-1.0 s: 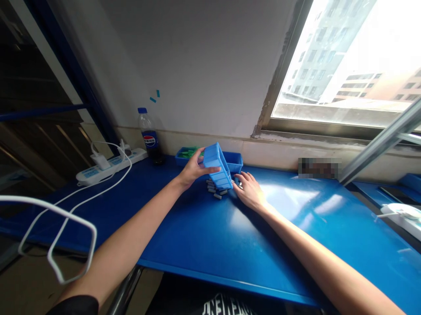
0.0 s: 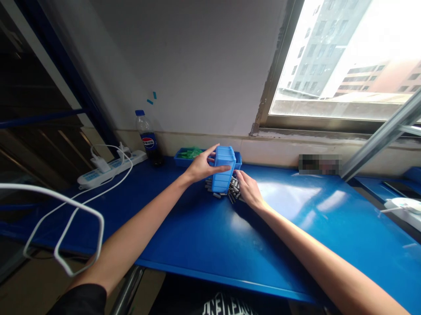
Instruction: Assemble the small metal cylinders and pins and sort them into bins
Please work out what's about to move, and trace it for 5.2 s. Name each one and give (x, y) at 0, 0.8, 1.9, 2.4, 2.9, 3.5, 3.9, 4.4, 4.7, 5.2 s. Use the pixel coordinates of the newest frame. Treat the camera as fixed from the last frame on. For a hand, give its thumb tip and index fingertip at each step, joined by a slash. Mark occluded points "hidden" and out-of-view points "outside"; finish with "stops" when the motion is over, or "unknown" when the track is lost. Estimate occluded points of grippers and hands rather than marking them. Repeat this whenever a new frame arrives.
blue plastic bin: (224, 169) (233, 169) (257, 163) (259, 164) stops
blue plastic bin: (186, 157) (186, 157) (186, 157) (186, 157) (186, 157) (186, 157) (186, 157) (143, 159) (154, 155) (211, 153)
heap of green plastic bags: (190, 153) (190, 153) (190, 153) (190, 153) (190, 153) (190, 153) (190, 153) (155, 151) (175, 149) (227, 149)
left hand: (228, 170)/(220, 144) (231, 152)/(227, 144) (227, 175)/(228, 164) (228, 176)/(229, 166) (228, 177)/(229, 168) (200, 171)/(201, 174) (188, 174)/(191, 176) (188, 160)/(191, 150) (199, 161)/(196, 147) (233, 174)/(217, 151)
right hand: (238, 171)/(230, 174) (238, 178)/(235, 176) (264, 167)/(260, 164) (254, 176)/(253, 165) (253, 178)/(252, 163) (223, 167)/(218, 161) (197, 163)/(199, 163) (192, 161)/(193, 161) (196, 168)/(204, 140) (223, 161)/(233, 142)

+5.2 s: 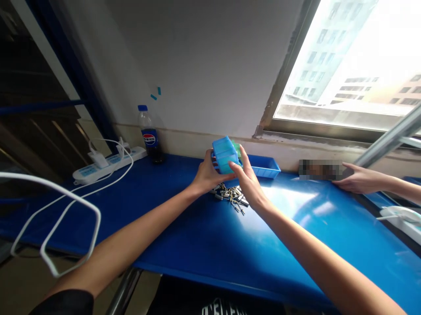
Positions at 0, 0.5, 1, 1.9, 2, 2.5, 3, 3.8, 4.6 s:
blue plastic bin: (226, 155) (228, 155) (236, 166) (231, 171) (228, 168) (203, 154) (204, 149) (192, 157) (195, 158)
heap of green plastic bags: (237, 151) hidden hidden (236, 195) (236, 194) (231, 197) stops
left hand: (238, 176)/(222, 152) (234, 176)/(220, 146) (238, 184)/(235, 153) (235, 182)/(230, 155) (232, 175)/(226, 153) (207, 151)/(198, 141) (203, 150)/(189, 135) (200, 167)/(202, 159) (215, 172)/(218, 170)
right hand: (230, 162)/(239, 144) (247, 155)/(230, 145) (247, 162)/(231, 158) (258, 175)/(248, 169) (258, 174)/(249, 170) (255, 179)/(250, 173) (218, 173)/(218, 160) (205, 164)/(203, 159) (256, 166)/(254, 161)

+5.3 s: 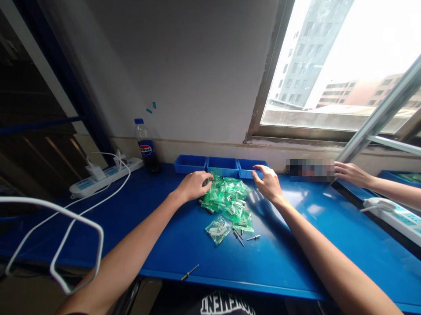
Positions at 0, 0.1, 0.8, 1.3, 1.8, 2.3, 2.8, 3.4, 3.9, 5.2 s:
thin metal pin with brass tip: (189, 273) (189, 273) (189, 273) (189, 273) (189, 273) (189, 273) (189, 273) (189, 275) (207, 225) hidden
clear greenish bag of metal parts: (218, 230) (218, 230) (218, 230) (218, 230) (218, 230) (220, 223) (221, 217) (223, 216) (218, 215) (218, 212)
left hand: (211, 183)/(214, 181) (211, 184)/(214, 181) (210, 177)/(212, 169) (214, 188)/(211, 189) (219, 194)/(221, 193) (218, 216)/(216, 212) (219, 245)/(223, 220) (200, 270)/(218, 231) (210, 222)/(215, 203) (218, 223)/(217, 206)
right hand: (254, 172)/(253, 168) (254, 172)/(253, 168) (253, 175)/(252, 172) (243, 184)/(248, 187) (236, 204)/(233, 197) (224, 235)/(225, 220) (224, 223)/(227, 218) (224, 222)/(227, 218) (226, 223)/(224, 217) (229, 201)/(229, 206)

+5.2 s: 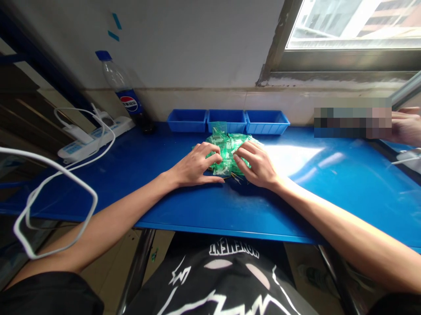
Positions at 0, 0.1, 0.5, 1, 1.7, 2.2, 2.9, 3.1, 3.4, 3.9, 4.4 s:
left hand: (222, 181)/(221, 164) (222, 180)/(220, 164) (221, 179)/(220, 164) (220, 172)/(219, 161) (220, 171)/(220, 161) (220, 171)/(221, 161) (219, 169)/(219, 161) (218, 168)/(218, 160) (218, 168)/(218, 160) stops
right hand: (236, 158)/(236, 163) (240, 154)/(241, 163) (242, 151)/(241, 161) (245, 149)/(245, 160) (244, 150)/(244, 161) (244, 152)/(242, 161) (245, 150)/(245, 161) stops

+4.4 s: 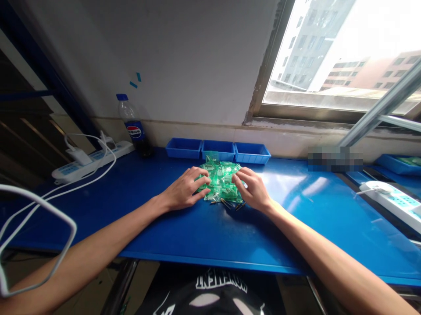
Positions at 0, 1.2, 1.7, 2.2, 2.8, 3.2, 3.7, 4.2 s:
small green plastic bag: (212, 157) (213, 156) (209, 154) (197, 142) hidden hidden hidden hidden
small green plastic bag: hidden hidden hidden hidden hidden (219, 166) (220, 158) (214, 143)
left hand: (208, 191)/(210, 186) (207, 154)/(210, 151) (210, 150)/(211, 150) (199, 141)/(197, 136) (208, 156)/(209, 154) (209, 166)/(212, 161) (212, 161)/(215, 156) (213, 145)/(210, 143)
right hand: (234, 177)/(236, 188) (221, 152)/(220, 151) (217, 158)/(217, 156) (217, 151)/(218, 151) (230, 162)/(227, 157) (231, 172)/(221, 164) (231, 159)/(223, 157) (224, 151)/(224, 144)

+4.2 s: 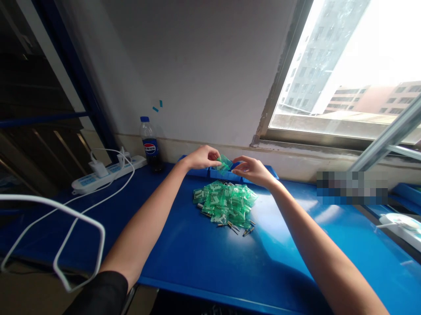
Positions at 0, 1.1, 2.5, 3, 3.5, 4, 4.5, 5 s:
small green plastic bag: hidden (248, 188) (194, 163) hidden hidden hidden hidden hidden
small green plastic bag: hidden hidden (243, 191) (243, 186) (234, 170) (208, 153) hidden hidden
left hand: (223, 165)/(219, 163) (221, 165)/(220, 162) (204, 156)/(203, 154) (225, 179)/(226, 172) (233, 172)/(231, 171) (209, 155)/(206, 154) (219, 159)/(216, 155) (222, 162)/(220, 156)
right hand: (233, 172)/(233, 164) (248, 185)/(240, 177) (243, 186)/(242, 182) (244, 183)/(239, 177) (236, 166)/(237, 162) (235, 181)/(234, 174) (233, 192)/(230, 181) (231, 193)/(230, 182)

